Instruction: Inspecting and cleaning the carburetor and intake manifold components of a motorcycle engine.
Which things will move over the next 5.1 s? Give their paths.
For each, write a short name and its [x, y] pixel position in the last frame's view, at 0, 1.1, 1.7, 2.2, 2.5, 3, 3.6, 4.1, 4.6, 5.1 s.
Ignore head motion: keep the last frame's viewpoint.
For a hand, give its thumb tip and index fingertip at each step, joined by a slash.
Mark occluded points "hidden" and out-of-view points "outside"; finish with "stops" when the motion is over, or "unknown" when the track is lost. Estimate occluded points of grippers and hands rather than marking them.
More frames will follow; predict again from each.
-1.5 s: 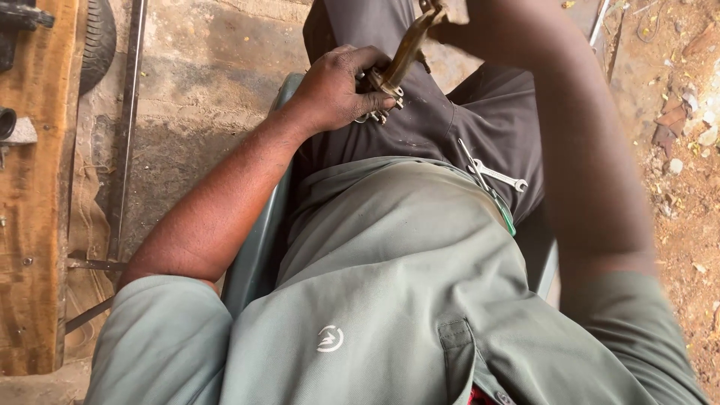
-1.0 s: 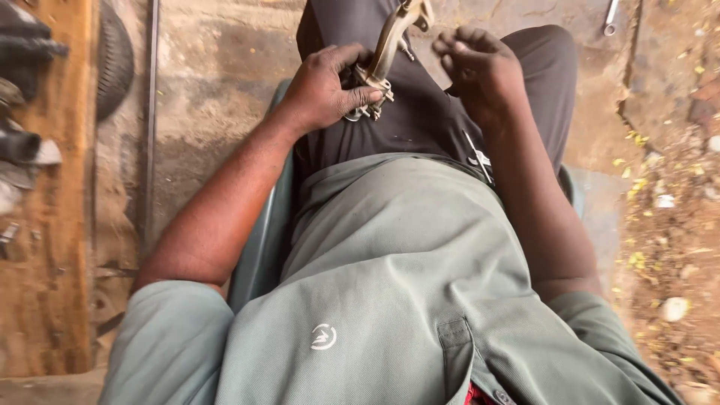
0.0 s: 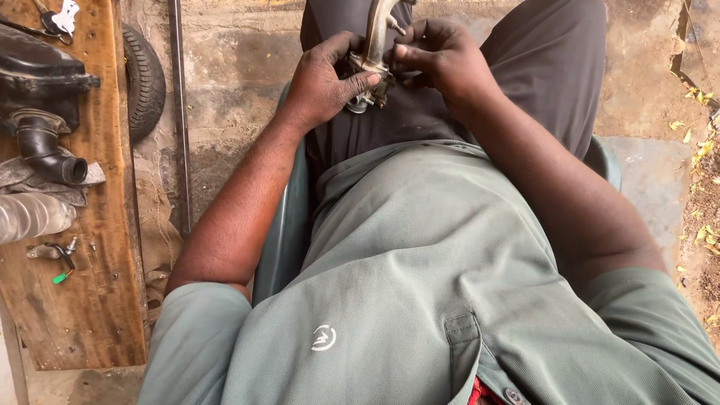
carburetor with curved intake manifold: [375, 56] [373, 64] [380, 53] [366, 62] [368, 65] [368, 67] [367, 69] [368, 67] [369, 67] [363, 64]
left hand: [383, 80]/[370, 51] [380, 88]/[365, 50] [373, 95]/[356, 47] [367, 105]/[355, 65] [369, 106]/[357, 66] stops
right hand: [402, 46]/[400, 44] [390, 64]/[393, 63] [386, 88]/[390, 73] [374, 93]/[384, 79] [372, 94]/[380, 77] [373, 93]/[378, 67] [374, 94]/[382, 83] [372, 90]/[380, 80] [372, 91]/[381, 80] [369, 94]/[386, 87]

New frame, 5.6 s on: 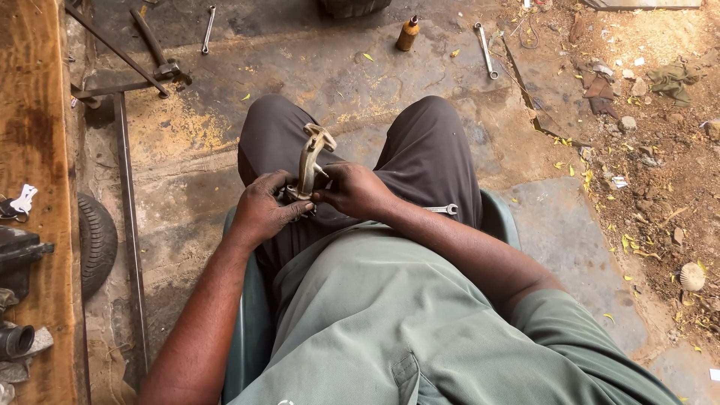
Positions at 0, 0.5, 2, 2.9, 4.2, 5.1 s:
carburetor with curved intake manifold: [306, 180] [306, 178] [304, 177] [309, 177] [345, 178] [310, 179]
left hand: [314, 207]/[300, 182] [312, 207]/[298, 183] [312, 206]/[298, 184] [314, 204]/[299, 179] [330, 211]/[321, 184] unknown
right hand: [314, 197]/[318, 186] [313, 195]/[321, 188] [312, 194]/[319, 183] [317, 188]/[321, 181] [339, 200]/[338, 182] [309, 192]/[310, 177]

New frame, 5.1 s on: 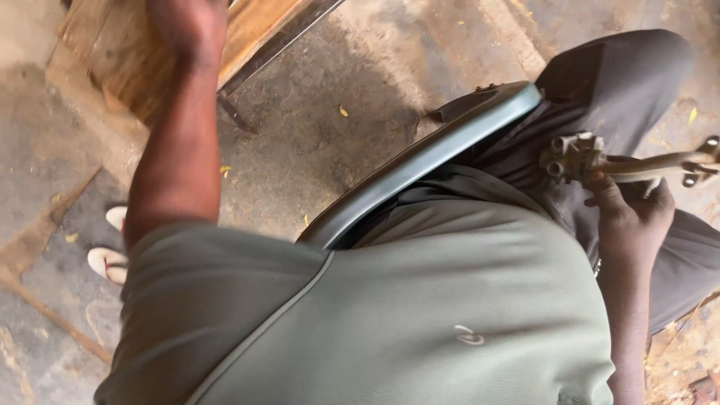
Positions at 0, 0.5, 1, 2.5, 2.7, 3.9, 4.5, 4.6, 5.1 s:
carburetor with curved intake manifold: [616, 166] [628, 178] [634, 131] [646, 201] [645, 194] [642, 196] [636, 190] [639, 192] [644, 195]
small steel bolt: hidden [688, 115] hidden [677, 193] hidden hidden hidden hidden hidden
right hand: [599, 172]/[615, 163] [609, 188]/[632, 172] [631, 154]/[669, 165] [687, 202]/[696, 194] [678, 193]/[682, 190] [664, 196]/[669, 191] [659, 190]/[667, 188] [661, 189]/[669, 187] [665, 193]/[671, 193]

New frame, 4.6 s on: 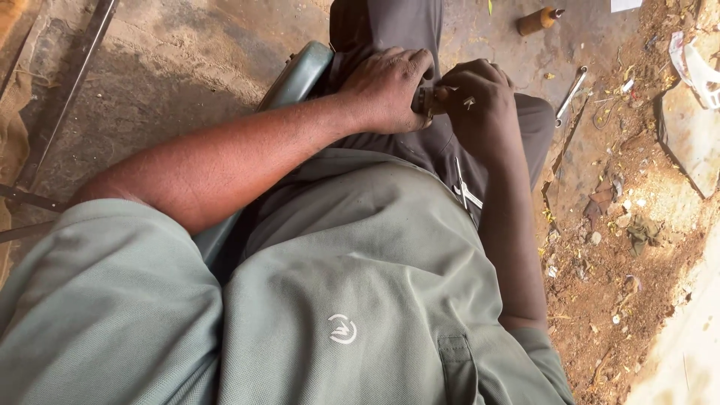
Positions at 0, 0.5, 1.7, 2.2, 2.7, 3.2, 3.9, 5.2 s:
carburetor with curved intake manifold: [431, 100] [435, 102] [422, 86] [435, 94] [409, 99] [410, 92] [415, 102] [408, 99]
left hand: [424, 121]/[424, 74] [429, 123]/[430, 74] outside outside unknown
right hand: [441, 90]/[445, 85] [444, 93]/[449, 90] [451, 85]/[451, 91] [453, 89]/[456, 94] [427, 97]/[432, 94] [431, 86]/[441, 80] [437, 95]/[443, 99] [435, 98]/[439, 95]

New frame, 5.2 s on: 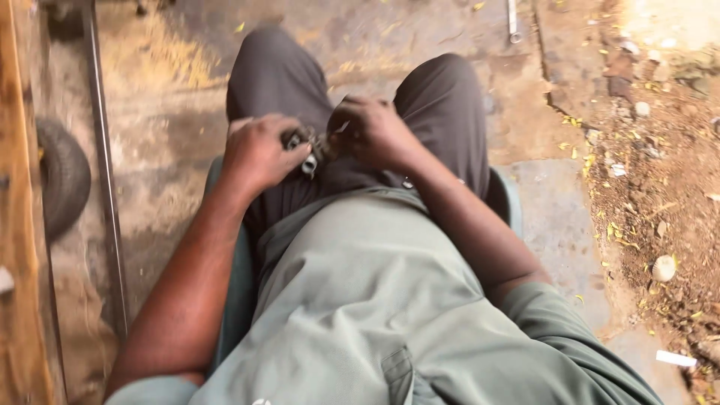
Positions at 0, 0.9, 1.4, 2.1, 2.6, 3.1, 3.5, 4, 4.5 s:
left hand: [310, 149]/[299, 128] [308, 153]/[299, 144] [306, 154]/[298, 145] [311, 154]/[302, 141] [307, 153]/[299, 138] [312, 153]/[303, 142] [311, 153]/[300, 142] [312, 142]/[301, 128] [314, 142]/[306, 136]

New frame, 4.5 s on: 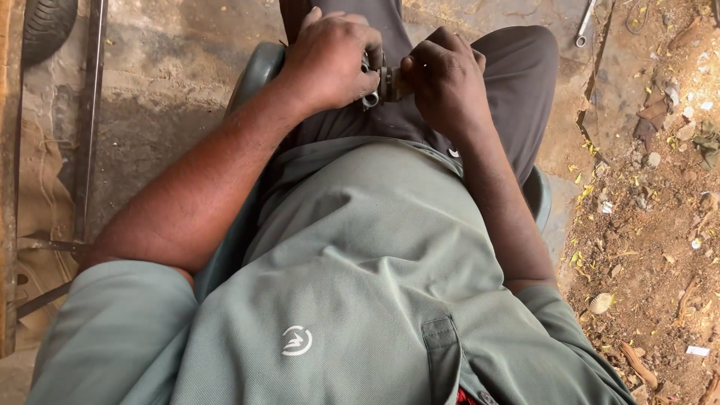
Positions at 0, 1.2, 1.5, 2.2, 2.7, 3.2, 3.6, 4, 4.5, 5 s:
carburetor with curved intake manifold: [389, 83] [404, 81] [409, 84] [410, 83] [398, 83] [403, 94] stops
small silver combination wrench: [453, 153] [453, 153] [453, 153] [493, 106] [432, 71] [455, 29] [432, 97] [424, 99] [444, 67] [411, 119]
right hand: [410, 66]/[409, 68] [440, 72]/[443, 53] [484, 152]/[482, 139] [467, 93]/[479, 92] [416, 66]/[422, 66] [445, 18]/[446, 28] [417, 87]/[429, 86] [403, 95]/[418, 87] [440, 56]/[439, 67] [409, 108]/[417, 100]

